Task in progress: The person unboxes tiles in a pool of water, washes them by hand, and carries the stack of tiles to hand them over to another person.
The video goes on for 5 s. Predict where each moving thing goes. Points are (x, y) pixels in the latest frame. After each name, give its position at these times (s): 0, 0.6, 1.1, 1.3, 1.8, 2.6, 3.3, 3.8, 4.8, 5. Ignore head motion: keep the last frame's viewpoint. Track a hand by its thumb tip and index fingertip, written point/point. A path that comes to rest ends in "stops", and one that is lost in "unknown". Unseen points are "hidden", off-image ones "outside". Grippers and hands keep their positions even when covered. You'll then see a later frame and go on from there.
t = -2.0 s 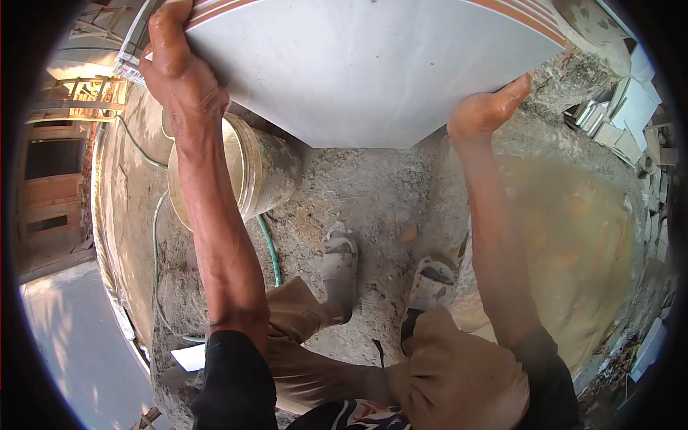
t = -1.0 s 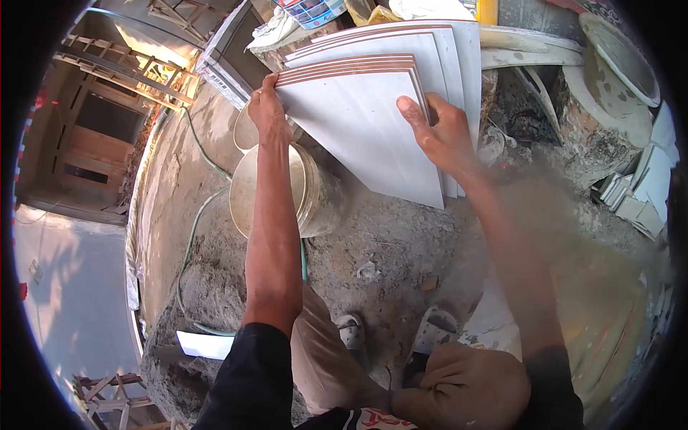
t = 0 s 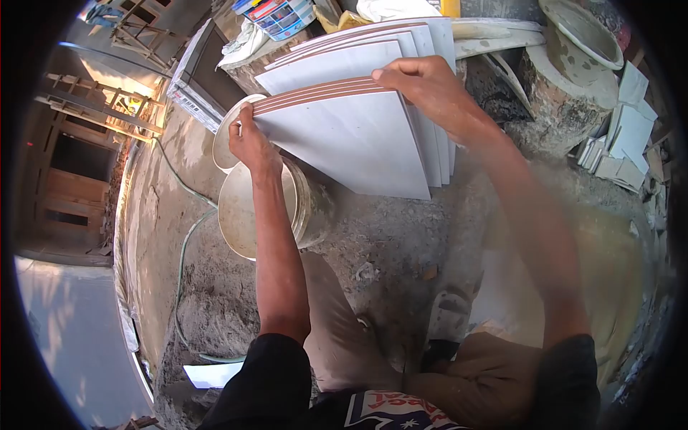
stack of white ceramic tiles: (355, 138) (306, 182) (311, 181) (315, 174) (339, 154) (357, 134) stops
left hand: (244, 106)/(252, 110) (240, 147)/(245, 136) (232, 148)/(243, 137) (234, 150)/(241, 140) (238, 138)/(238, 140) (245, 108)/(253, 106) (246, 111)/(252, 104) (241, 118)/(247, 118) (246, 110)/(246, 117) (247, 107)/(248, 115)
right hand: (375, 78)/(378, 87) (393, 132)/(389, 136) (390, 108)/(410, 120) (392, 98)/(385, 84) (424, 80)/(414, 72) (418, 57)/(416, 52) (376, 79)/(398, 102) (373, 80)/(384, 98) (386, 72)/(411, 98) (387, 67)/(413, 93)

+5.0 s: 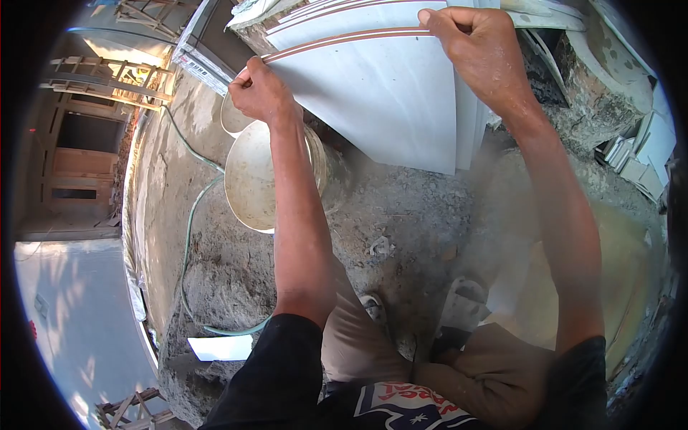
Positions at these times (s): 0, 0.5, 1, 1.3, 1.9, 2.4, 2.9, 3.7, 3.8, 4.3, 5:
stack of white ceramic tiles: (382, 97) (380, 100) (380, 105) (381, 105) (381, 102) (384, 90) (396, 101) stops
large wet brown cardboard sheet: hidden hidden hidden hidden hidden (548, 280) (539, 291) (546, 294) (551, 286) (567, 266) (558, 280)
left hand: (256, 62)/(257, 71) (252, 65)/(256, 75) (253, 74)/(257, 85) (252, 77)/(259, 86) (258, 65)/(261, 78) (308, 58)/(304, 63) (510, 221)/(504, 214) (545, 272)/(543, 241) (545, 277)/(543, 249) (555, 268)/(539, 265) (534, 286)/(533, 281)
right hand: (434, 17)/(466, 50) (427, 10)/(451, 44) (452, 51)/(459, 56) (458, 50)/(459, 51) (481, 47)/(484, 50) (534, 211)/(530, 206) (536, 310)/(531, 308) (559, 332)/(549, 323) (566, 309)/(554, 308) (546, 264)/(543, 264) (524, 353)/(525, 367)

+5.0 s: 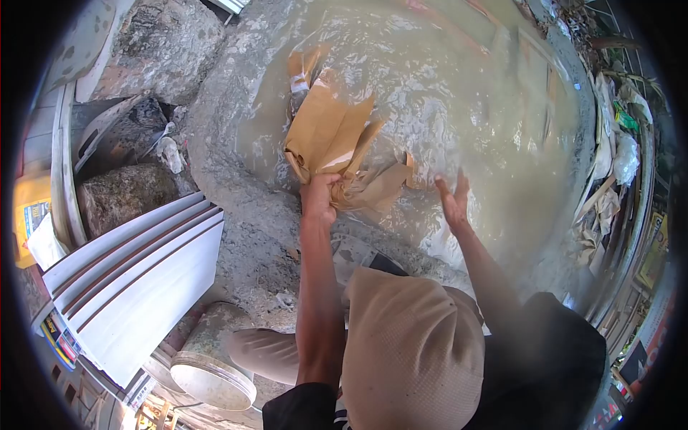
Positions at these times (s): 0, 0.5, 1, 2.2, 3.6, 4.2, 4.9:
large wet brown cardboard sheet: (333, 140) (374, 150) (291, 132) (232, 187) hidden hidden hidden
left hand: (336, 173)/(335, 165) (370, 209)/(365, 177) (258, 189)/(259, 168) (233, 195)/(236, 184) (283, 200)/(279, 193) (348, 179)/(321, 159) (382, 186)/(371, 175)
right hand: (437, 178)/(462, 170) (379, 128)/(368, 127) (309, 153)/(295, 130) (237, 180)/(241, 165) (504, 67)/(517, 39) (464, 181)/(460, 177) (364, 168)/(364, 156)

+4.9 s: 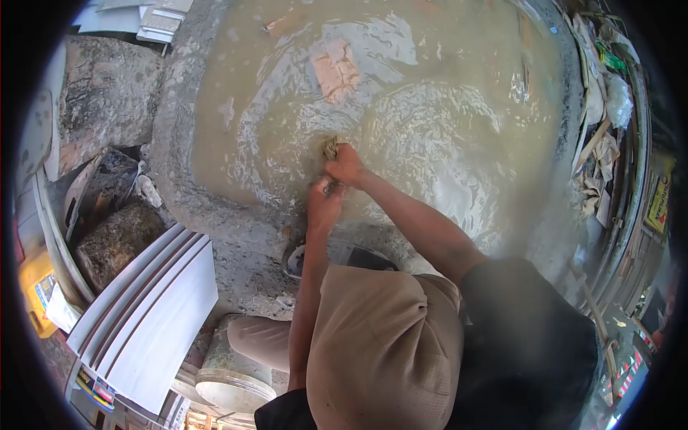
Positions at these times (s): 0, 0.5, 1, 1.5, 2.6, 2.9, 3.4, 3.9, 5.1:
muddy cardboard scrap: (331, 153) (336, 101) (308, 161) (317, 147) hidden hidden hidden hidden hidden
small wet brown cardboard piece: (335, 70) (335, 70) (335, 70) (335, 70) (251, 106) (234, 132) (206, 166) (275, 176) hidden
left hand: (344, 182)/(332, 171) (304, 167)/(307, 170) (303, 187)/(303, 175) (249, 213)/(254, 203) (244, 261)/(250, 251) (246, 254)/(253, 242) (245, 218)/(277, 195) (271, 191)/(270, 176) (264, 236)/(265, 224)
right hand: (324, 164)/(324, 151) (321, 130)/(334, 112) (310, 162)/(306, 162) (333, 145)/(311, 154) (249, 110)/(260, 96) (248, 137)/(247, 133) (218, 166)/(214, 159) (276, 206)/(274, 191) (328, 104)/(332, 79)

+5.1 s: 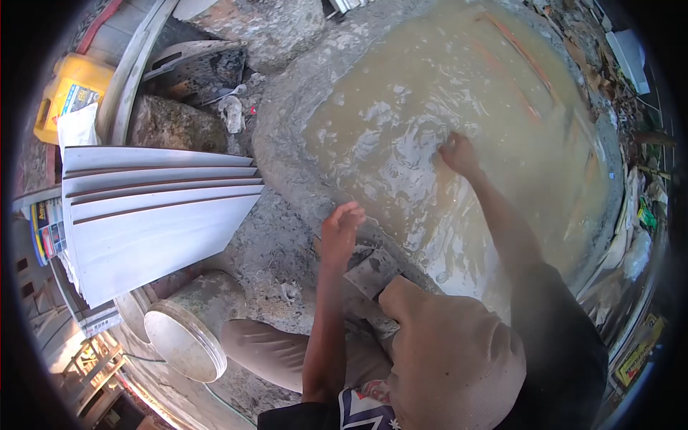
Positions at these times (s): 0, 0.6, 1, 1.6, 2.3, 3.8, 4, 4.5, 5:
left hand: (354, 212)/(353, 205) (328, 230)/(330, 224) (313, 216)/(303, 209) (221, 306)/(225, 293) outside unknown
right hand: (442, 148)/(452, 132) (338, 191)/(345, 189) (435, 197)/(438, 192) (506, 249)/(498, 240) outside outside outside unknown

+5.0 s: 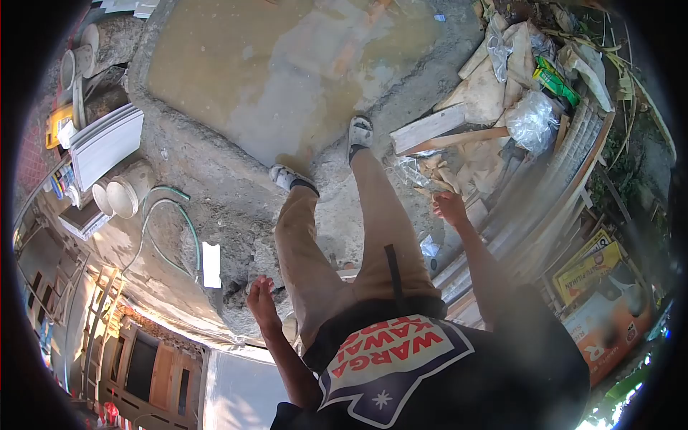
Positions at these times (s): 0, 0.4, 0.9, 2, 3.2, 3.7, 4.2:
left hand: (264, 279)/(267, 276) (276, 256)/(280, 253) (285, 263)/(287, 260) (422, 180)/(422, 178) (459, 6)/(458, 9) (415, 11)/(413, 14) outside
right hand: (436, 197)/(433, 199) (442, 261)/(439, 261) (435, 277)/(435, 280) (546, 155)/(544, 156) outside outside outside

